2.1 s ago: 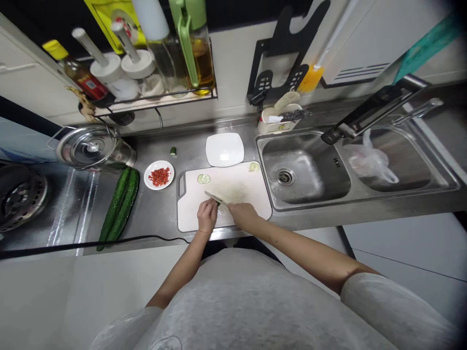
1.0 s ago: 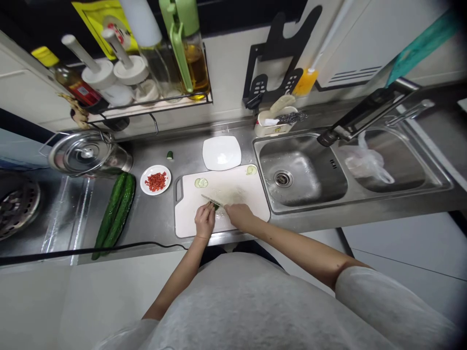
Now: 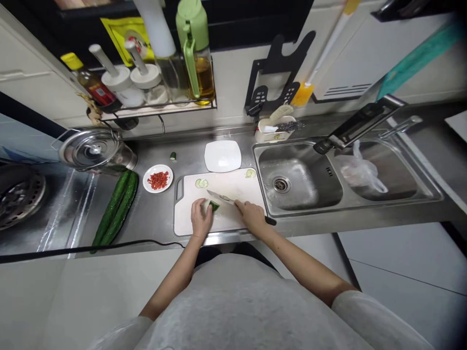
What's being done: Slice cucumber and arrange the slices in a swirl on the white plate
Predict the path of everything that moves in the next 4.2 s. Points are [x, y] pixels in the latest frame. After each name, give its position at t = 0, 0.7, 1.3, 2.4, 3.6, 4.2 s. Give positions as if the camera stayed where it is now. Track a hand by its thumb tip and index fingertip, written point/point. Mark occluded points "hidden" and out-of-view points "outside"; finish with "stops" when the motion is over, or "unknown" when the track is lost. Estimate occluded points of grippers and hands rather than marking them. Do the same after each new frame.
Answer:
kitchen knife with black handle: [228, 200] [237, 207] [250, 205] [228, 203] [218, 207] [217, 205]
thin cucumber slice: hidden [226, 203] [205, 185] stops
left hand: [210, 205]/[206, 199] [223, 200]/[224, 198] [203, 184]/[204, 183] [211, 207]/[211, 203] [212, 209]/[214, 206] [212, 209]/[214, 206]
right hand: [239, 207]/[237, 203] [246, 209]/[241, 199] [264, 214]/[260, 202] [235, 211]/[238, 214] [233, 217]/[232, 218] [232, 216]/[230, 217]

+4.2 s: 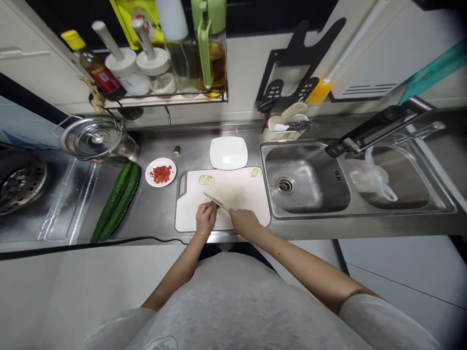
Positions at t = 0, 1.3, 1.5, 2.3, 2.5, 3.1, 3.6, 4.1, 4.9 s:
kitchen knife with black handle: [220, 204] [221, 203] [220, 202] [221, 203] [221, 203] [228, 200] [238, 202] [241, 196] [255, 195]
thin cucumber slice: hidden hidden hidden hidden hidden hidden [228, 198] [228, 195] [214, 180]
left hand: [215, 208]/[218, 205] [215, 208]/[218, 204] [215, 208]/[218, 204] [215, 207]/[217, 203] [215, 207]/[217, 203] [215, 204]/[210, 195] [227, 206]/[229, 201] [224, 195]/[225, 196] [211, 177]/[210, 178]
right hand: [236, 216]/[233, 217] [235, 214]/[233, 215] [235, 213]/[232, 214] [234, 213]/[232, 213] [235, 213]/[232, 212] [242, 208]/[241, 207] [247, 207]/[243, 199] [252, 201]/[250, 196] [267, 205]/[266, 199]

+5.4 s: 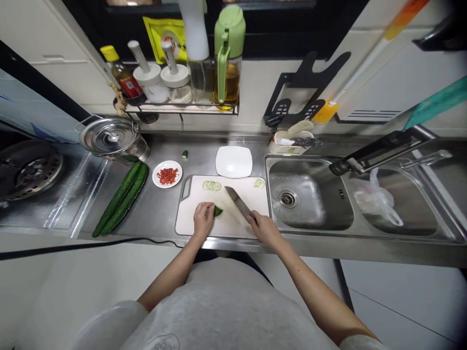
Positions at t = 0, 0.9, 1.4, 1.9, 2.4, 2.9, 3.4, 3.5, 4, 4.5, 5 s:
kitchen knife with black handle: [242, 205] [227, 213] [227, 212] [225, 213] [224, 212] [222, 210] stops
left hand: [212, 206]/[214, 202] [215, 212]/[218, 208] stops
right hand: [249, 216]/[251, 219] [238, 225]/[238, 225] [238, 226]/[238, 226] [240, 227]/[237, 227] [238, 225]/[235, 225] [236, 224]/[233, 224] [235, 222]/[232, 223] [235, 222]/[232, 223] [233, 221]/[231, 222] stops

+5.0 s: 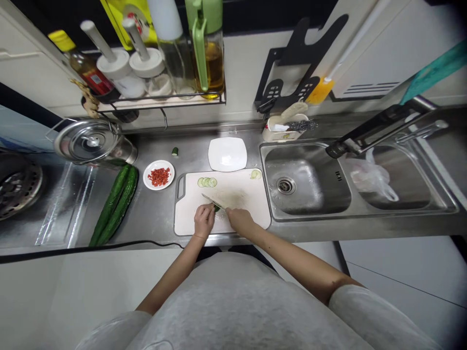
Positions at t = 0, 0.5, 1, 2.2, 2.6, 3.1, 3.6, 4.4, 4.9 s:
kitchen knife with black handle: [217, 203] [222, 205] [234, 207] [255, 200] [255, 199] [254, 197] [227, 208] [222, 211] [220, 210]
thin cucumber slice: hidden hidden [226, 200] [215, 182] stops
left hand: [213, 209]/[215, 207] [213, 209]/[214, 206] [222, 210]/[222, 199] [213, 180]/[215, 180] [213, 180]/[214, 181] [206, 189]/[208, 187] [212, 211]/[214, 205] [213, 211]/[216, 208] [213, 211]/[216, 209]
right hand: [232, 215]/[229, 215] [233, 213]/[233, 213] [239, 217]/[240, 207] [264, 212]/[266, 205] [263, 213]/[264, 206] [260, 210]/[260, 205] [237, 218]/[238, 218] [237, 224]/[234, 223] [235, 222]/[233, 222]

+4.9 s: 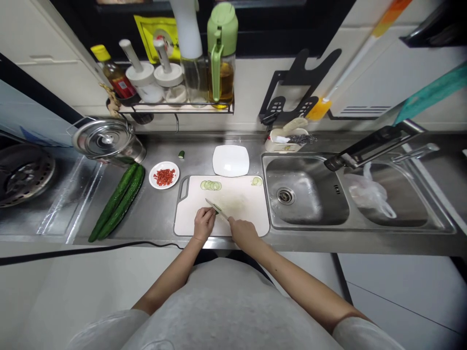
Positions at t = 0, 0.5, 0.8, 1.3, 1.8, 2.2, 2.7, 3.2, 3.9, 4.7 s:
kitchen knife with black handle: [221, 212] [221, 211] [219, 210] [219, 209] [219, 208] [219, 207] [219, 206] [229, 204] [239, 210] [255, 212]
thin cucumber slice: hidden hidden hidden hidden hidden hidden hidden [227, 202] [231, 203] [225, 190]
left hand: [214, 213]/[216, 211] [214, 213]/[217, 211] [213, 213]/[216, 211] [214, 213]/[217, 211] [214, 213]/[217, 210] [214, 213]/[217, 210] [213, 213]/[216, 210] [213, 212]/[215, 208] [228, 201]/[229, 197] [221, 189]/[224, 188]
right hand: [235, 225]/[232, 225] [233, 225]/[231, 224] [233, 223]/[230, 223] [232, 221]/[229, 222] [231, 220]/[229, 220] [231, 220]/[228, 218] [231, 219]/[227, 216] [238, 217]/[237, 212] [245, 222]/[243, 207] [264, 227]/[266, 213]

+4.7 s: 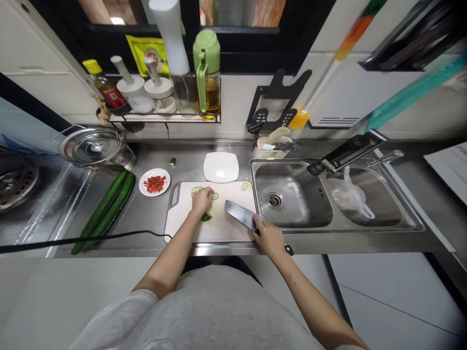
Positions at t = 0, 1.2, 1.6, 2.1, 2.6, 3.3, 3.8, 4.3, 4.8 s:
kitchen knife with black handle: [244, 216] [235, 211] [215, 219] [214, 220] [212, 219] [210, 217] [209, 216] stops
left hand: [211, 194]/[214, 193] [199, 212]/[201, 210] [204, 218]/[206, 213] stops
right hand: [253, 230]/[254, 217] [241, 223]/[242, 223] [226, 230]/[227, 230] [225, 232]/[225, 233] [226, 234]/[223, 234] [223, 231]/[220, 231] [221, 229]/[218, 229] stops

